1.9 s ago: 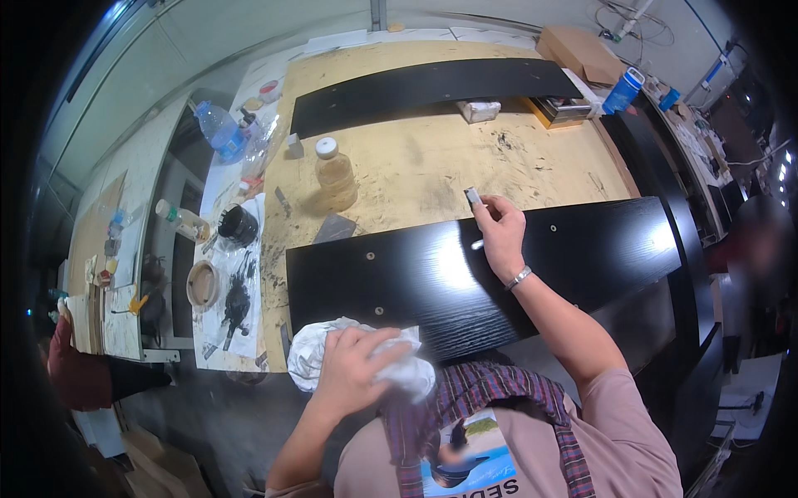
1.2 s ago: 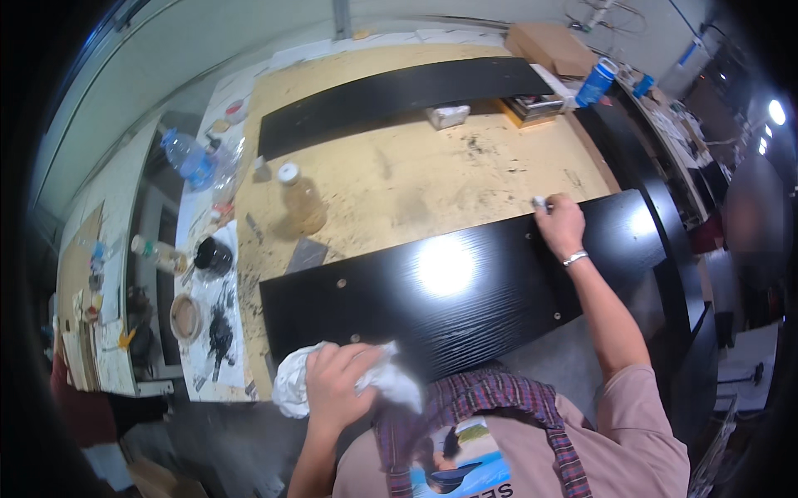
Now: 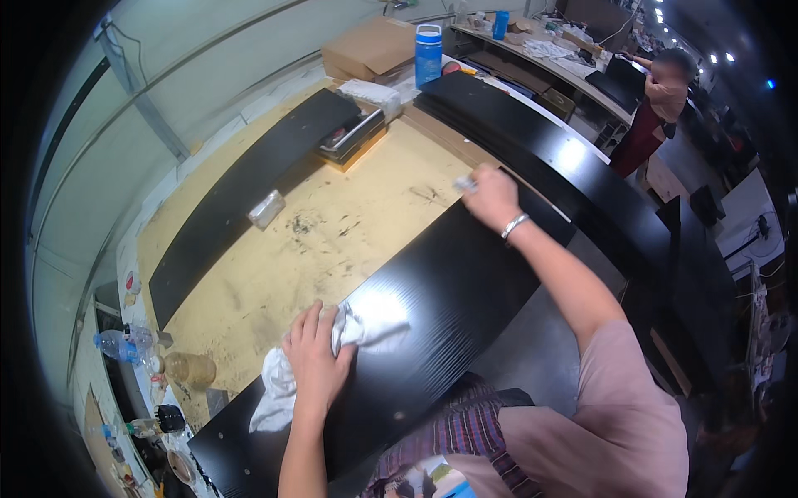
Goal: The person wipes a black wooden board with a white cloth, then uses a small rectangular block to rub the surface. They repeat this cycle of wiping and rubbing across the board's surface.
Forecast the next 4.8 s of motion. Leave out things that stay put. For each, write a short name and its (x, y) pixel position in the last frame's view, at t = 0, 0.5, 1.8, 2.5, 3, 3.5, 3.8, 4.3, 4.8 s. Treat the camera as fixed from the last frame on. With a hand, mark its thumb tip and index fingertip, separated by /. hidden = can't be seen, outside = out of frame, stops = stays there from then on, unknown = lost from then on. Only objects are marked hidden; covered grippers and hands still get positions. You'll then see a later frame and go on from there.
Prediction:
white cloth: (305, 359) (330, 341) (323, 336) (320, 330) (318, 330) (327, 326) (239, 385) (227, 396) (220, 402)
small rectangular sanding block: (465, 184) (467, 187) (538, 206) (531, 308) (503, 336) (521, 313) (436, 405) outside outside
left hand: (347, 348)/(334, 314) (367, 325)/(359, 290) (350, 329)/(346, 292) (342, 326)/(342, 289) (344, 324)/(346, 287) (346, 325)/(348, 291) (247, 386)/(240, 360) (230, 403)/(220, 386) (235, 400)/(227, 385)
right hand: (459, 194)/(467, 196) (472, 192)/(474, 192) (544, 215)/(537, 204) (539, 305)/(540, 292) (513, 333)/(511, 316) (517, 316)/(522, 298) (434, 404)/(432, 390) outside/(287, 493) outside

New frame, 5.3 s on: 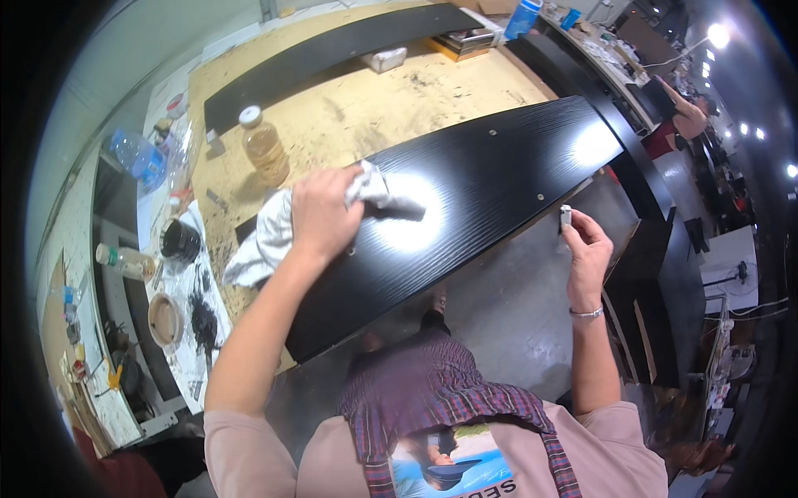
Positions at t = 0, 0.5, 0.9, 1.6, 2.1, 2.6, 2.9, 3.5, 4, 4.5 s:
white cloth: (305, 218) (345, 224) (345, 224) (387, 178) (424, 187) (448, 161) (439, 176) (433, 156) (536, 220) (181, 362)
small rectangular sanding block: (566, 218) (339, 274) (256, 306) hidden hidden hidden hidden hidden hidden hidden
black wooden board: (443, 212) (443, 212) (443, 212) (445, 208) (478, 207) (515, 181) stops
left hand: (359, 201)/(361, 173) (328, 292)/(314, 262) (259, 318)/(245, 308) (421, 186)/(414, 139) (449, 183)/(456, 143) (456, 157)/(469, 125) (439, 172)/(455, 139) (450, 149)/(454, 119) (552, 201)/(550, 187) (169, 393)/(162, 358)
right hand: (557, 226)/(560, 211) (430, 276)/(421, 252) (487, 273)/(486, 262) (517, 234)/(501, 189) (520, 228)/(509, 204) (545, 166)/(549, 158) (544, 162)/(546, 160) (601, 158)/(595, 156) (575, 204)/(573, 167) (531, 220)/(513, 197)

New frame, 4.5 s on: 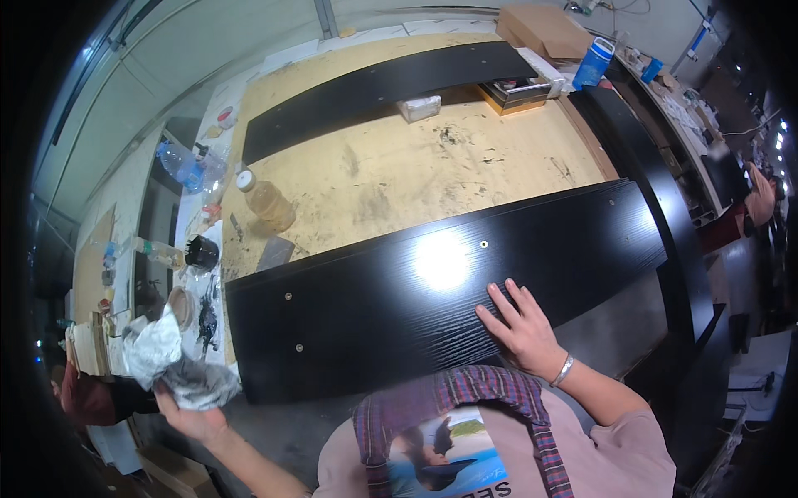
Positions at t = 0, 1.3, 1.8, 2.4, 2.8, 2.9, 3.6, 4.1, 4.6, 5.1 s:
white cloth: (175, 361) (235, 355) (217, 321) (192, 361) (480, 288) (465, 332) (585, 355) (286, 311) (228, 429) (308, 305)
black wooden board: (455, 293) (418, 268) (421, 274) (401, 253) (477, 106) (517, 106) (582, 133) (454, 161) (404, 274) (414, 287)
left hand: (156, 384)/(158, 359) (217, 401)/(190, 378) (221, 341)/(202, 330) (204, 358)/(198, 358) (469, 325)/(478, 309) (518, 358)/(542, 343) (596, 342)/(615, 330) (287, 357)/(271, 336) (227, 443)/(220, 438) (303, 373)/(271, 349)
right hand: (500, 332)/(479, 308) (480, 216)/(491, 205) (435, 227)/(449, 229) (464, 188)/(483, 199) (638, 63)/(649, 94) (690, 81)/(686, 103) (732, 146)/(723, 152) (627, 133)/(642, 150) (434, 204)/(452, 213) (428, 222)/(430, 203)

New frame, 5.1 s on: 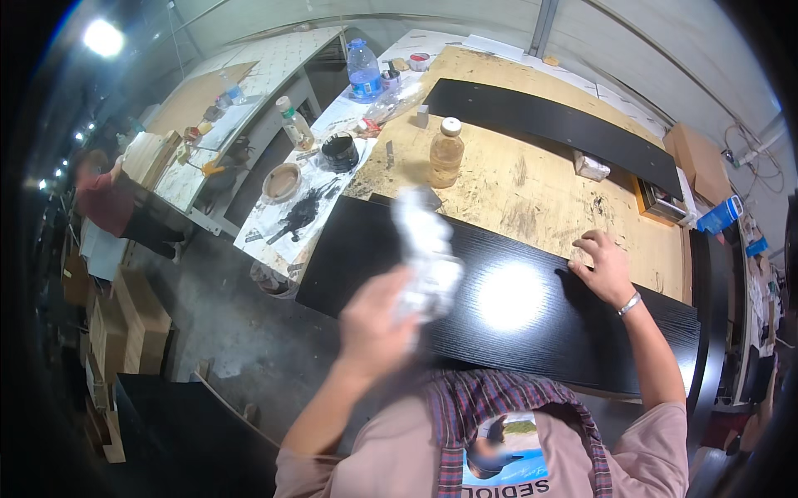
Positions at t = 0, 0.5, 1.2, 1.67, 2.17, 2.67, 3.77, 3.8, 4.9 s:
white cloth: (425, 259) (396, 226) (485, 298) (497, 304) (502, 301) (489, 303) (536, 284) (536, 283) (533, 278)
thin metal scraper blade: hidden hidden hidden hidden hidden (291, 271) (336, 290) (323, 283) (458, 287)
left hand: (414, 312)/(410, 273) (399, 264)/(397, 235) (311, 272)/(307, 262) (347, 257)/(341, 250) (329, 266)/(320, 259) (283, 270)/(285, 273) (324, 293)/(323, 299) (316, 288)/(316, 293) (448, 300)/(447, 305)
right hand: (570, 264)/(577, 251) (574, 275)/(578, 273) (594, 276)/(595, 259) (469, 329)/(466, 284) (472, 326)/(469, 285) (465, 323)/(461, 283) (536, 300)/(542, 280) (536, 300)/(542, 280) (532, 295)/(541, 278)

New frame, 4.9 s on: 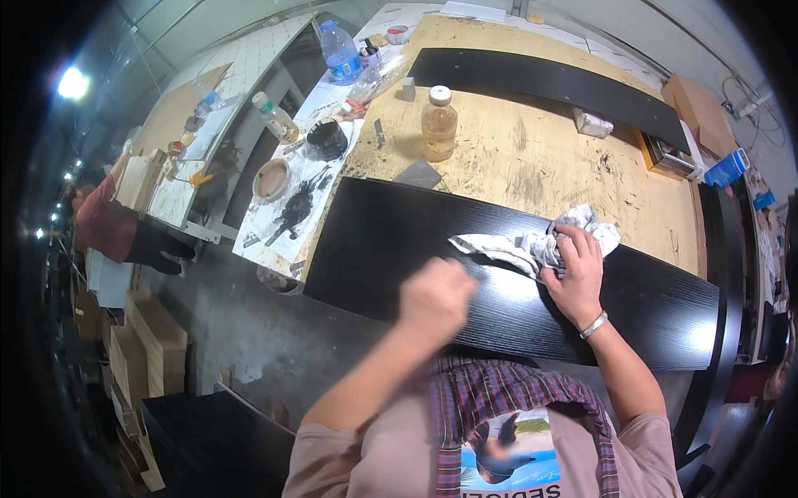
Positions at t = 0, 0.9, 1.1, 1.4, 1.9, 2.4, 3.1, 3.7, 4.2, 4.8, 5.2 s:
white cloth: (549, 245) (551, 243) (549, 242) (542, 243) (672, 390) (573, 413) (571, 417) (600, 402) (633, 378) (633, 394) (643, 402)
black wooden board: (505, 274) (505, 274) (505, 274) (505, 274) (505, 274) (505, 274) (505, 274) (505, 274) (546, 290) (521, 277) (521, 277)
thin metal scraper blade: (471, 268) (359, 268) (408, 282) (483, 302) (499, 252) (604, 300) (682, 341) (704, 306) (706, 303) (696, 338) hidden
left hand: (462, 283)/(462, 288) (366, 283)/(366, 290) (448, 310)/(445, 319) (458, 293)/(451, 299) (485, 263)/(487, 261) (635, 332)/(638, 335) (680, 340)/(681, 340) (698, 314)/(700, 316) (702, 305)/(704, 305) (693, 341)/(697, 345) (691, 355)/(694, 354)
right hand: (551, 267)/(558, 248) (555, 264)/(562, 242) (552, 265)/(561, 245) (549, 266)/(558, 246) (683, 403)/(690, 395) (603, 409)/(603, 404) (595, 411)/(591, 409) (635, 398)/(630, 400) (687, 359)/(678, 373) (687, 378)/(676, 384) (688, 394)/(679, 399)

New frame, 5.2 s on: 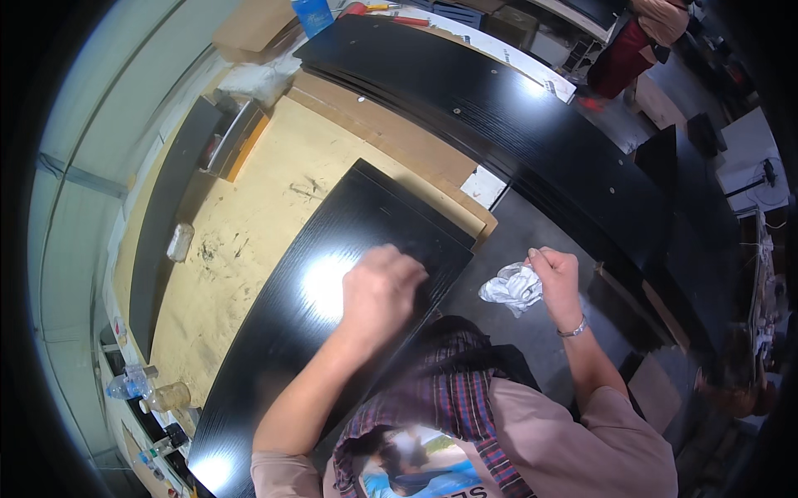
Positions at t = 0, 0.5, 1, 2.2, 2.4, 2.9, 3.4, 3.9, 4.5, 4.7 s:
white cloth: (512, 288) (507, 288) (528, 250) (281, 382) (241, 447) (218, 471) (209, 475) (208, 484) (203, 481) (206, 475)
small rectangular sanding block: hidden hidden hidden hidden (220, 468) (220, 468) (219, 465) (201, 478) (200, 493) (197, 497)
thin metal scraper blade: hidden hidden hidden outside (242, 488) (243, 482) (243, 482) (243, 482) (243, 482) hidden
left hand: (422, 279)/(422, 274) (440, 267)/(436, 263) (388, 264)/(383, 261) outside (251, 485)/(248, 482) (235, 487)/(233, 485) (229, 469)/(222, 466) (215, 480)/(206, 473) outside/(204, 489) outside/(204, 493)
right hand: (529, 251)/(524, 269) (524, 254)/(525, 272) (559, 216)/(547, 234) (256, 361)/(274, 368) (226, 441)/(238, 444) (223, 475)/(225, 475) (229, 490)/(218, 483) (221, 494)/(208, 485) (209, 488)/(204, 483) (224, 491)/(213, 483)

